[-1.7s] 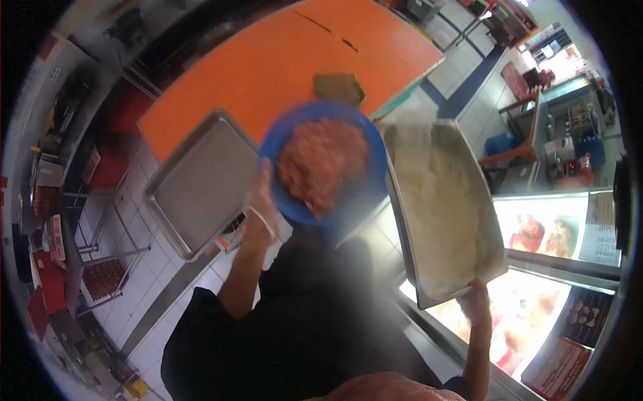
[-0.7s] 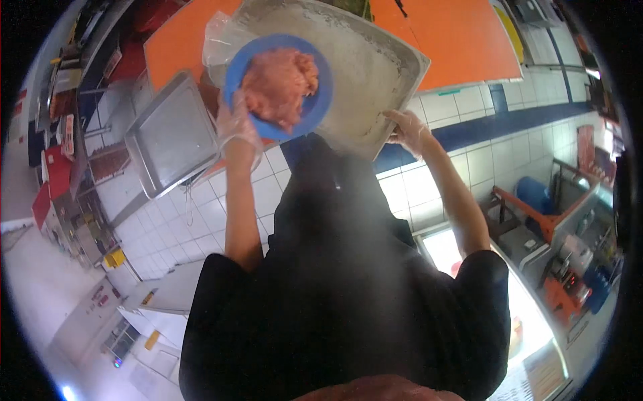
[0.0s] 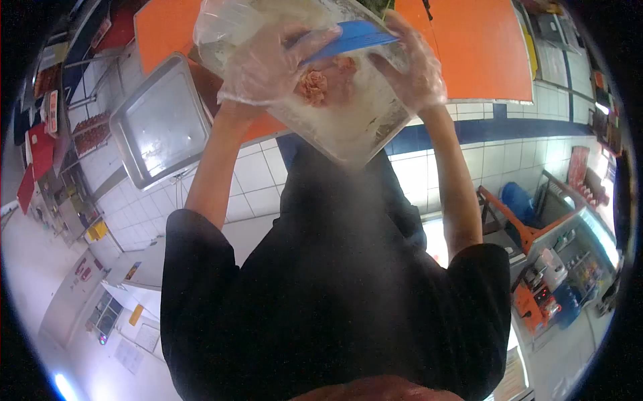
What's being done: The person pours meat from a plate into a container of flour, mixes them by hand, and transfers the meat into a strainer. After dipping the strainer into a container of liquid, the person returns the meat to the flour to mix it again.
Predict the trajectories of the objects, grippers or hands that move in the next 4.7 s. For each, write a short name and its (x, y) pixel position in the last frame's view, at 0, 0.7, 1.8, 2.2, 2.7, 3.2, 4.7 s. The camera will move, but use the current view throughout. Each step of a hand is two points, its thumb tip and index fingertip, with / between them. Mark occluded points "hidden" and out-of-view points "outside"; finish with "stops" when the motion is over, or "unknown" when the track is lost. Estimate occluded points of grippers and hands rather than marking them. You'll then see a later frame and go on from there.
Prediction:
blue plastic plate: (347, 38) (473, 46) (491, 53) stops
pile of raw meat pieces: (327, 82) (321, 75) (310, 49) (327, 56) stops
large metal container of flour: (327, 90) (325, 68) (347, 54) (340, 52) stops
clear plastic bag: (221, 25) (221, 25) (221, 25) (413, 4) (346, 19) (294, 49) (292, 50)
left hand: (303, 56)/(331, 30) (290, 93)/(252, 87) (365, 33)/(358, 27) (408, 82)/(399, 75) (279, 42)/(305, 25) (236, 74)/(230, 69) (235, 57)/(247, 49)
right hand: (386, 43)/(400, 17) (483, 65)/(480, 68) (435, 60)/(433, 54) outside outside (344, 34)/(338, 25) (365, 33)/(355, 34)

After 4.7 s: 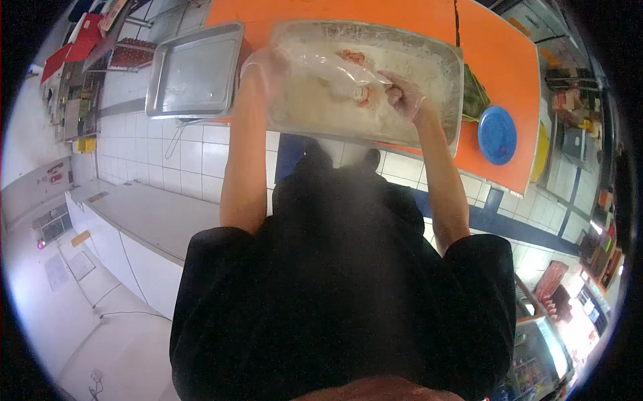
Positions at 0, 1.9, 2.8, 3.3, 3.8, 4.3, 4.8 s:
clear plastic bag: (327, 65) (316, 74) (261, 95) (282, 69) (309, 65) (316, 103) (286, 109)
left hand: (281, 44)/(292, 43) (274, 49)/(284, 50) (218, 96)/(229, 95) (269, 121)/(288, 126) (200, 144)/(214, 140) (225, 163)/(234, 160) (197, 189)/(206, 183)
right hand: (387, 71)/(379, 70) (380, 70)/(382, 64) (345, 104)/(361, 99) (289, 93)/(312, 87) (331, 45)/(354, 31) (341, 109)/(356, 112) (309, 97)/(335, 91)

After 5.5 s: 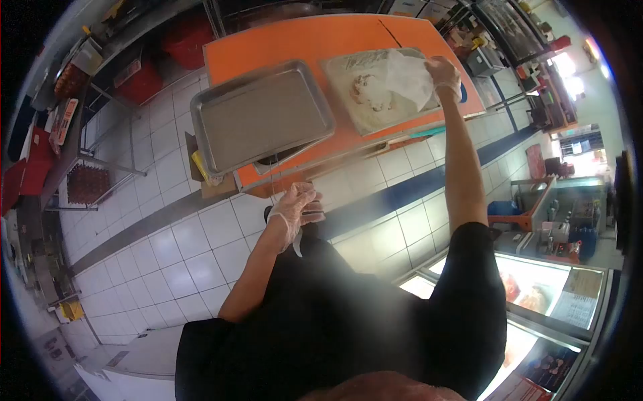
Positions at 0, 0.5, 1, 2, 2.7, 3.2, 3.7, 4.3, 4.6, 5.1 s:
pile of raw meat pieces: (368, 91) (368, 91) (368, 91) (368, 91) (368, 91) (367, 85) (373, 78) (391, 75) (391, 75) (379, 94)
clear plastic bag: (408, 78) (416, 99) (211, 139) (197, 149) hidden hidden hidden hidden hidden hidden
left hand: (313, 187)/(314, 187) (348, 177)/(342, 165) (224, 170)/(199, 147) (200, 161)/(194, 157) (218, 257)/(209, 254) (280, 256)/(274, 252) (306, 205)/(294, 207) (388, 99)/(383, 89) (379, 87)/(367, 80) (359, 103)/(347, 100)
right hand: (424, 65)/(431, 59) (439, 134)/(438, 124) (250, 149)/(255, 133) (353, 215)/(371, 222) (430, 148)/(431, 146) (365, 86)/(377, 74) (363, 88)/(364, 71) (377, 86)/(376, 72) (387, 88)/(384, 79) (382, 89)/(383, 77)

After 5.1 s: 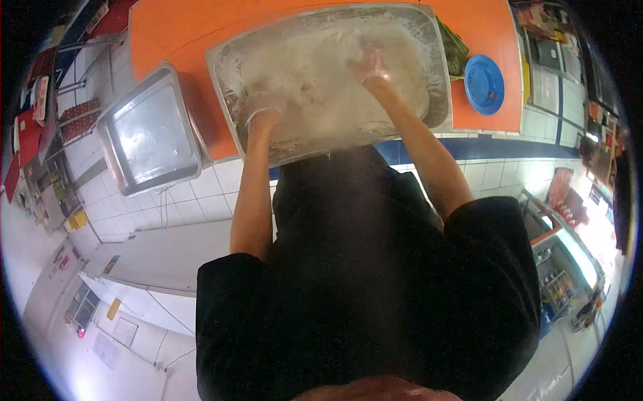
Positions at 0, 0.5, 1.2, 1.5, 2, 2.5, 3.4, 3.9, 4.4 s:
pile of raw meat pieces: (304, 92) (315, 88) (311, 93) (311, 93) (310, 94) (302, 97) (271, 90) (277, 114) (264, 103)
left hand: (281, 94)/(270, 83) (283, 87)/(262, 74) (281, 87)/(267, 75) (280, 83)/(264, 72) (282, 86)/(264, 74) (279, 82)/(267, 72) (267, 80)/(275, 78) (283, 126)/(273, 115) (278, 114)/(265, 103)
right hand: (338, 65)/(352, 41) (312, 66)/(326, 44) (353, 62)/(356, 48) (349, 95)/(347, 87) (379, 99)/(378, 98) (317, 104)/(319, 87) (295, 82)/(301, 71) (277, 100)/(270, 87) (270, 105)/(267, 93)

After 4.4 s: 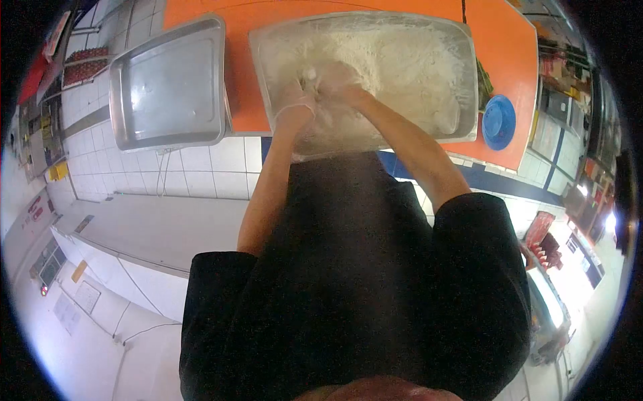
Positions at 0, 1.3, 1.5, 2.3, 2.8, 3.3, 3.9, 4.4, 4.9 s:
pile of raw meat pieces: (313, 85) (311, 91) (325, 96) (330, 95) (320, 101) (322, 94) (327, 92) (336, 95) (310, 83)
left hand: (313, 100)/(300, 87) (308, 110)/(298, 110) (314, 99)/(304, 102) (319, 96)/(310, 87) (303, 86)/(288, 91) (309, 96)/(301, 102) (319, 107)/(313, 90) (318, 90)/(309, 77) (343, 59)/(323, 41)
right hand: (314, 89)/(313, 77) (307, 83)/(301, 64) (334, 87)/(332, 72) (331, 79)/(339, 62) (304, 107)/(299, 92) (323, 104)/(329, 85) (333, 91)/(336, 82) (328, 89)/(329, 77) (350, 60)/(327, 63)

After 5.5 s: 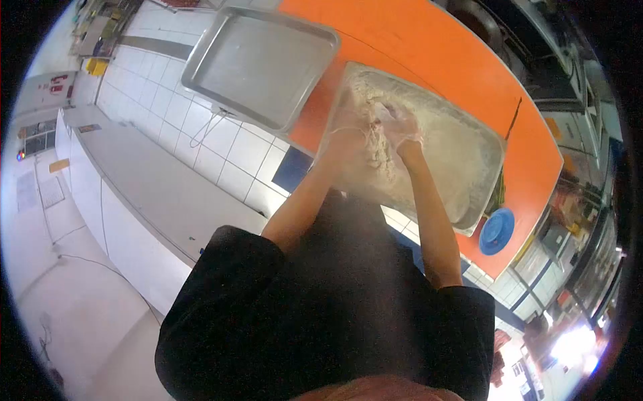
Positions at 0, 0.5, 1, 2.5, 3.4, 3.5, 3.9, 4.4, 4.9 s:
pile of raw meat pieces: (378, 143) (378, 143) (378, 143) (378, 143) (363, 123) (371, 118) (359, 130) (370, 128) (373, 126)
shallow metal tray: (261, 68) (257, 62) (372, 3) (393, 36) stops
wire-handled mesh strainer: (207, 128) (207, 128) (207, 128) (262, 64) (249, 60) (251, 61) (243, 72) (255, 71) (262, 75)
left hand: (365, 137)/(363, 122) (341, 106)/(343, 92) (328, 100)/(327, 76) (225, 92)/(223, 94) (216, 98)/(211, 100) (216, 100)/(211, 101) (227, 119)/(226, 118) (238, 118)/(240, 121) (238, 128)/(243, 122)
right hand: (378, 107)/(382, 102) (318, 55)/(328, 65) (447, 37)/(443, 42) (412, 111)/(406, 109) (350, 120)/(360, 103) (342, 120)/(349, 104) (345, 99)/(350, 93) (360, 106)/(364, 97) (366, 106)/(372, 94)

